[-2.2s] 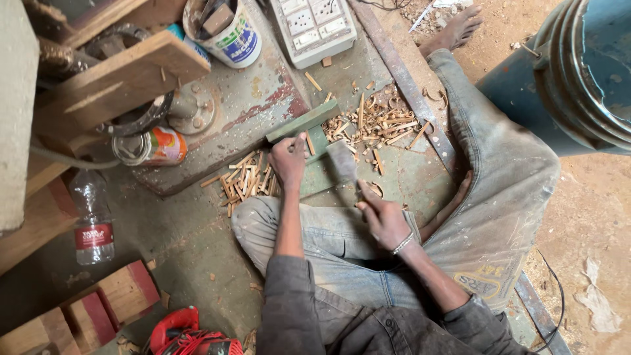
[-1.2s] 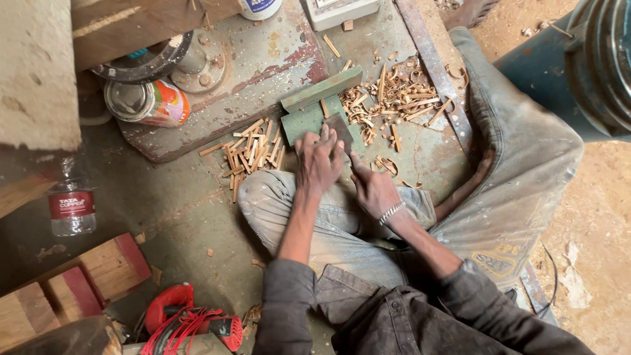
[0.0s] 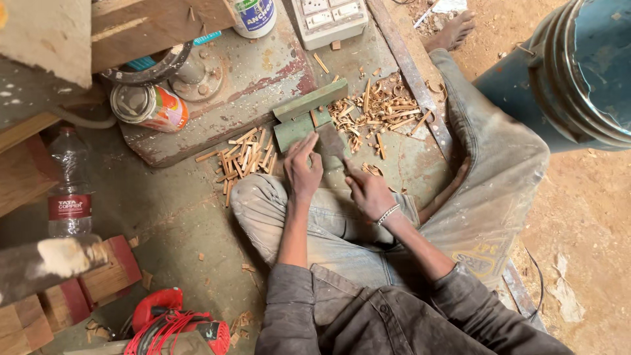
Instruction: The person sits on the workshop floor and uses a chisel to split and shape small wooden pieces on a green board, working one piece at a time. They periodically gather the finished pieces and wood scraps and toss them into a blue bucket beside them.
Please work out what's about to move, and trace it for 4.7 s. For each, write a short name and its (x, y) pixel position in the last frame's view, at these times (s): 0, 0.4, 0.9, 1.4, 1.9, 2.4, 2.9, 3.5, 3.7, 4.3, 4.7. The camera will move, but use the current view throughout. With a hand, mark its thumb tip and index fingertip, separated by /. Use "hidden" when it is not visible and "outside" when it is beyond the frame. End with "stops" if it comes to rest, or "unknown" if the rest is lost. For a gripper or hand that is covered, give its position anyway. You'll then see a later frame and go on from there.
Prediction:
chisel with orange handle: (343, 163) (340, 165) (337, 156) (349, 145) (365, 153) (345, 170) (330, 183) (343, 174) (344, 178) stops
left hand: (311, 151)/(315, 134) (321, 162)/(322, 143) (323, 158)/(321, 136) (309, 136)/(306, 120) (315, 132)/(315, 119) (236, 153)/(231, 147) (230, 163)/(227, 154) (244, 156)/(240, 152) (248, 148)/(245, 143) (294, 168)/(283, 142) (288, 163)/(285, 149)
right hand: (348, 180)/(345, 159) (347, 187)/(344, 166) (343, 178)/(342, 158) (352, 161)/(352, 142) (360, 177)/(363, 153) (337, 191)/(339, 169) (327, 200)/(327, 188) (347, 186)/(343, 172) (356, 189)/(346, 170) (349, 170)/(349, 145) (345, 168)/(347, 147)

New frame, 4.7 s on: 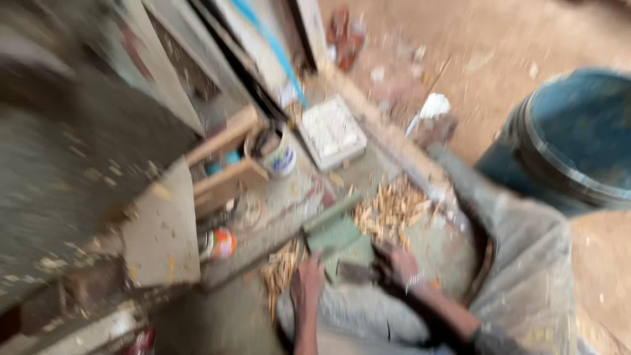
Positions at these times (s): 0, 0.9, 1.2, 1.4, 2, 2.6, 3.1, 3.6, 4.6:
blue plastic bucket: (560, 143) (560, 143) (560, 143) (560, 143) (560, 143) (596, 145) (610, 160) outside (622, 227)
left hand: (322, 266)/(318, 253) (334, 259)/(310, 243) (335, 258)/(311, 241) (334, 259)/(311, 242) (333, 254)/(316, 238) (331, 253)/(309, 238) (328, 243)/(316, 233) (603, 204)/(549, 151) (590, 258)/(612, 214)
right hand: (377, 262)/(375, 241) (379, 234)/(373, 219) (378, 224)/(348, 216) (370, 219)/(343, 215) (338, 245)/(326, 229) (505, 173)/(511, 151) (538, 201)/(548, 197) (553, 273)/(554, 261) unknown

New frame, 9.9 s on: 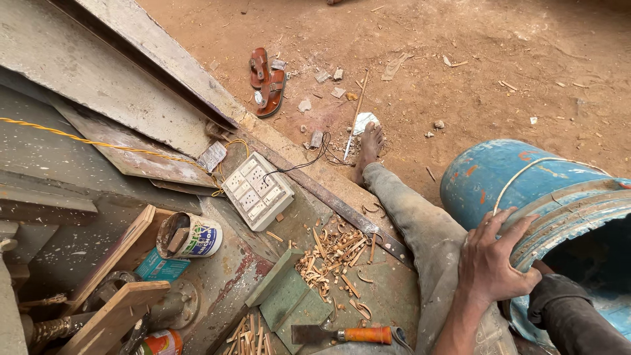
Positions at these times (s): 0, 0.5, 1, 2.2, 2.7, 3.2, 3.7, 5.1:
blue plastic bucket: (542, 221) (546, 223) (553, 226) (560, 224) (559, 222) (558, 223) (560, 222) (536, 210)
left hand: (529, 270)/(532, 219) (529, 268)/(532, 217) (521, 263)/(526, 214) (523, 264)/(527, 214) (522, 266)/(526, 213) (525, 263)/(528, 212) (529, 262)/(525, 211) (547, 248)/(512, 210)
right hand: (498, 216)/(490, 213) (497, 215)/(488, 212) (504, 211)/(494, 208) (500, 214)/(491, 212) (500, 213)/(490, 210) (506, 210)/(496, 208) (519, 210)/(509, 207) (581, 198)/(568, 206)

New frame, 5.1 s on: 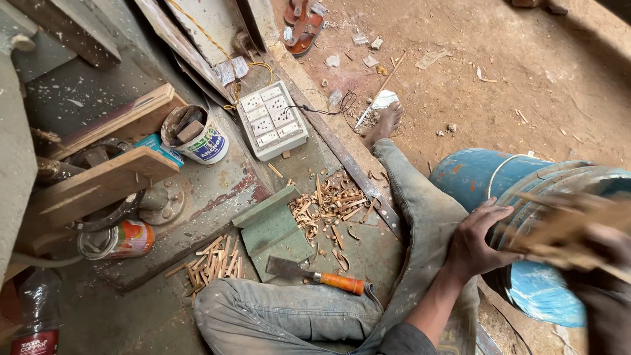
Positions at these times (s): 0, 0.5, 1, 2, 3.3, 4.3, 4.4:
blue plastic bucket: (527, 222) (530, 215) (528, 209) (544, 216) (530, 159) (506, 155) (506, 155)
handful of wooden sticks: (572, 229) (337, 183) (326, 186) (342, 193) stops
left hand: (523, 256)/(507, 216) (522, 241)/(499, 205) (519, 244)/(499, 206) (521, 231)/(501, 201) (484, 283)/(501, 252) (420, 320)/(437, 301) (425, 319)/(434, 301)
right hand: (561, 226)/(546, 230) (334, 186)/(338, 177) (324, 193)/(325, 171) (534, 239)/(554, 226) (471, 150)/(476, 156) (466, 172)/(464, 177) (465, 179)/(465, 177)

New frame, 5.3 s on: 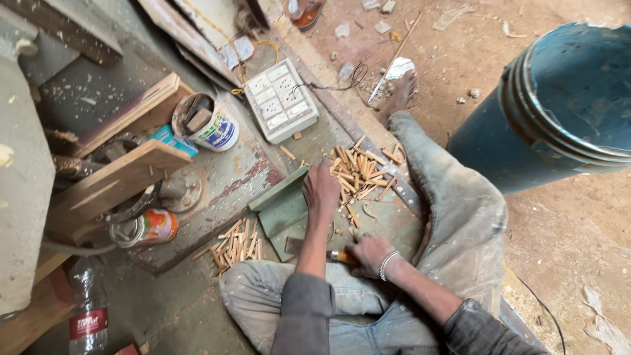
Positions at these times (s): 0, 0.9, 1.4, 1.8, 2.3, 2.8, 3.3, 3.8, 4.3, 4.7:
chisel with orange handle: (333, 255) (364, 259) (326, 248) (317, 246) (316, 245) (313, 244) (312, 226) (317, 243) (313, 236) (313, 231)
left hand: (331, 174)/(329, 167) (295, 213)/(291, 215) (288, 214)/(289, 209) (307, 229)/(304, 220) (314, 229)/(306, 220) (308, 229)/(301, 216) (296, 219)/(290, 205) (306, 234)/(306, 213) (306, 229)/(303, 208) (286, 228)/(282, 206)
right hand: (355, 275)/(352, 250) (392, 287)/(386, 260) (358, 272)/(352, 244) (348, 266)/(342, 240) (345, 263)/(338, 239) (338, 262)/(332, 239) (333, 235)/(331, 216) (342, 258)/(336, 240) (335, 253)/(328, 233) (333, 243)/(333, 223)

